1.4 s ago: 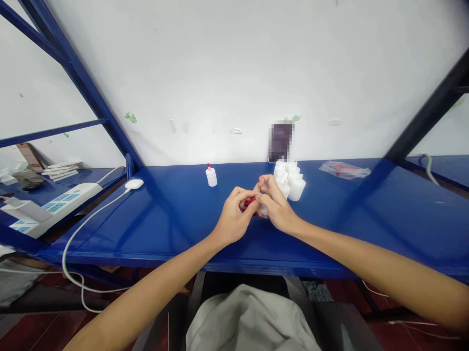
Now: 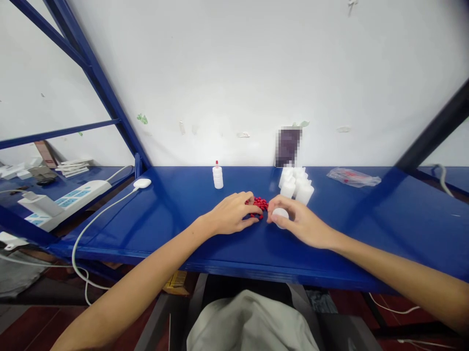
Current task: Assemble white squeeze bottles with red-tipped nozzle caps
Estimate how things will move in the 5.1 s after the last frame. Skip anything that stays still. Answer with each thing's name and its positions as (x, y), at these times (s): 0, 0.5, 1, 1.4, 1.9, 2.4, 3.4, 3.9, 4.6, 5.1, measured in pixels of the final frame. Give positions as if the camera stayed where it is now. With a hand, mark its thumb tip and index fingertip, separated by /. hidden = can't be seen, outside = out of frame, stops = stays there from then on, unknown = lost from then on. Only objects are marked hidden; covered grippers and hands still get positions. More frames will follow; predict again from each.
stack of white nozzle caps: (280, 214) (288, 195) (276, 206) (275, 209) (273, 208) (271, 206) (276, 209) (278, 213) (276, 212) (272, 212)
white nozzle cap: hidden hidden hidden hidden hidden hidden hidden (278, 205) (239, 167) (230, 180)
left hand: (258, 221)/(260, 217) (264, 223)/(264, 221) (269, 196)/(264, 192) (272, 206)/(265, 203) (271, 208)/(273, 203) (233, 182)/(231, 184) (249, 186)/(249, 186) (279, 196)/(277, 195) (237, 163)/(237, 164) (232, 176)/(232, 177)
right hand: (271, 216)/(270, 215) (274, 198)/(279, 201) (271, 193)/(270, 211) (269, 196)/(274, 215) (263, 201)/(275, 217) (264, 197)/(260, 196) (270, 193)/(264, 209) (274, 188)/(273, 214) (267, 191)/(266, 205) (269, 208)/(263, 203)

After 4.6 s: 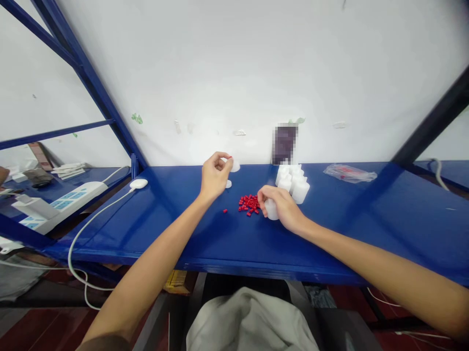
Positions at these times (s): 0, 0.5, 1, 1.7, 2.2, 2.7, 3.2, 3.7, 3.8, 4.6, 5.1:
stack of white nozzle caps: (271, 210) (267, 210) (267, 221) (278, 215) (277, 213) (272, 207) (276, 209) (273, 204) (273, 205) (273, 207) (276, 208)
white nozzle cap: (234, 166) (227, 178) stops
white nozzle cap: hidden hidden hidden (275, 206) (275, 208) (232, 162) (227, 176) stops
small red tip: (225, 211) (225, 211) (241, 205) (272, 195) (249, 183) (235, 175) (225, 170) stops
left hand: (233, 161)/(233, 162) (228, 175)/(229, 175) (238, 213)/(224, 216) (270, 192)/(278, 200) (271, 202)/(273, 195) (230, 162)/(230, 161) (226, 173)/(226, 169) (242, 211)/(240, 208) (243, 212)/(238, 209) (275, 191)/(273, 192) (273, 194)/(272, 195)
right hand: (262, 189)/(262, 203) (264, 206)/(258, 201) (262, 227)/(252, 228) (269, 204)/(270, 218) (267, 196)/(269, 211) (262, 186)/(262, 195) (269, 195)/(264, 202) (266, 189)/(264, 205) (267, 190)/(265, 207) (272, 183)/(264, 197) (269, 189)/(268, 203)

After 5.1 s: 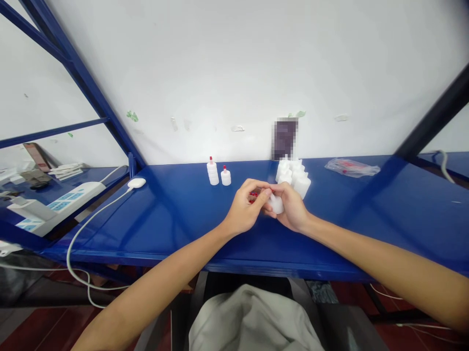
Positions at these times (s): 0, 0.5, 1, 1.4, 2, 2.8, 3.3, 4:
stack of white nozzle caps: (276, 205) (279, 207) (277, 207) (286, 201) (266, 198) (274, 196) (275, 197) (273, 201)
white nozzle cap: (273, 200) (276, 203) (228, 160) (225, 168) stops
left hand: (273, 191)/(272, 191) (275, 198)/(274, 197) (224, 155)/(224, 157) (223, 164)/(222, 163) (249, 215)/(252, 211) (272, 181)/(271, 185) (273, 184)/(273, 184) (270, 186)/(269, 188)
right hand: (268, 185)/(268, 200) (266, 192)/(268, 201) (261, 194)/(259, 202) (273, 190)/(273, 200) (257, 199)/(256, 199) (272, 180)/(265, 199) (268, 180)/(268, 203) (266, 184)/(267, 208)

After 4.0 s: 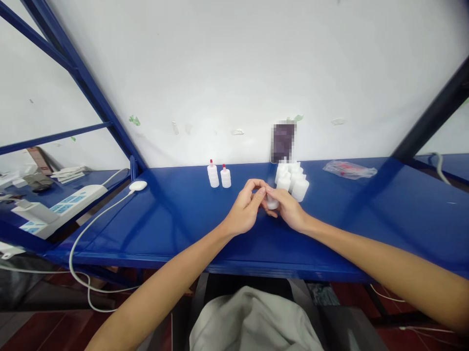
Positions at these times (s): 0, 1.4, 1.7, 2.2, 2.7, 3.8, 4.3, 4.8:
stack of white nozzle caps: (272, 203) (274, 202) (272, 199) (222, 162) (223, 166) stops
stack of white nozzle caps: (300, 190) (300, 190) (300, 190) (300, 190) (298, 210) (271, 205) (269, 210) (269, 217)
white nozzle cap: hidden hidden hidden hidden hidden hidden (265, 206) (234, 198)
left hand: (269, 188)/(268, 190) (270, 191)/(274, 191) (267, 187)/(268, 187) (223, 158)/(224, 160) (226, 160)/(224, 160) (241, 206)/(243, 208) (260, 200)/(256, 198) (266, 212)/(268, 210)
right hand: (266, 186)/(267, 210) (266, 190)/(273, 205) (266, 184)/(256, 186) (306, 183)/(303, 177) (296, 198)/(298, 201) (268, 201)/(263, 207) (266, 192)/(263, 215) (258, 204)/(265, 223)

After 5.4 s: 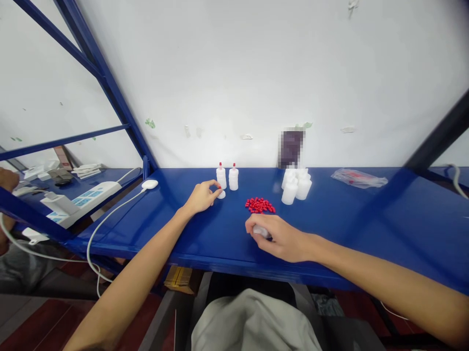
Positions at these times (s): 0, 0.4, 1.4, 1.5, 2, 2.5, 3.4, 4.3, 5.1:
stack of white nozzle caps: (261, 231) (267, 225) (275, 214) (277, 211) (273, 213) (272, 218) hidden hidden hidden
small red tip: hidden hidden (272, 257) (272, 257) (272, 257) hidden hidden (222, 183) (221, 185)
left hand: (223, 190)/(221, 191) (246, 208)/(251, 203) (265, 192)/(264, 199) (254, 189)/(252, 206) outside outside (266, 206)/(274, 199) (222, 186)/(223, 184) (243, 207)/(244, 210)
right hand: (258, 235)/(253, 235) (259, 227)/(256, 232) (267, 190)/(266, 212) (268, 187)/(267, 208) (264, 194)/(265, 215) (263, 199)/(264, 220) (262, 199)/(267, 217) outside (263, 298)/(257, 293)

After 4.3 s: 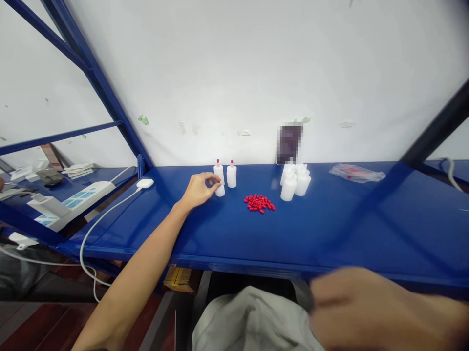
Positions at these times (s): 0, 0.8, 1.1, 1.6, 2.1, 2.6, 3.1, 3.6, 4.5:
stack of white nozzle caps: hidden hidden (275, 199) (271, 205) (270, 213) (271, 212) (269, 207) stops
white nozzle cap: hidden hidden hidden hidden hidden hidden (242, 183) (219, 183) (219, 184)
left hand: (220, 185)/(221, 182) (241, 206)/(243, 208) (245, 190)/(249, 189) (265, 193)/(263, 192) (269, 205)/(268, 202) (267, 203)/(269, 199) (233, 178)/(235, 178) (219, 181)/(219, 180) (245, 198)/(245, 196)
right hand: outside (265, 299)/(258, 294) (259, 196)/(258, 200) (262, 185)/(264, 207) (259, 193)/(260, 205) (259, 193)/(257, 202) (259, 189)/(254, 198) (264, 200)/(260, 195) (264, 200)/(260, 197)

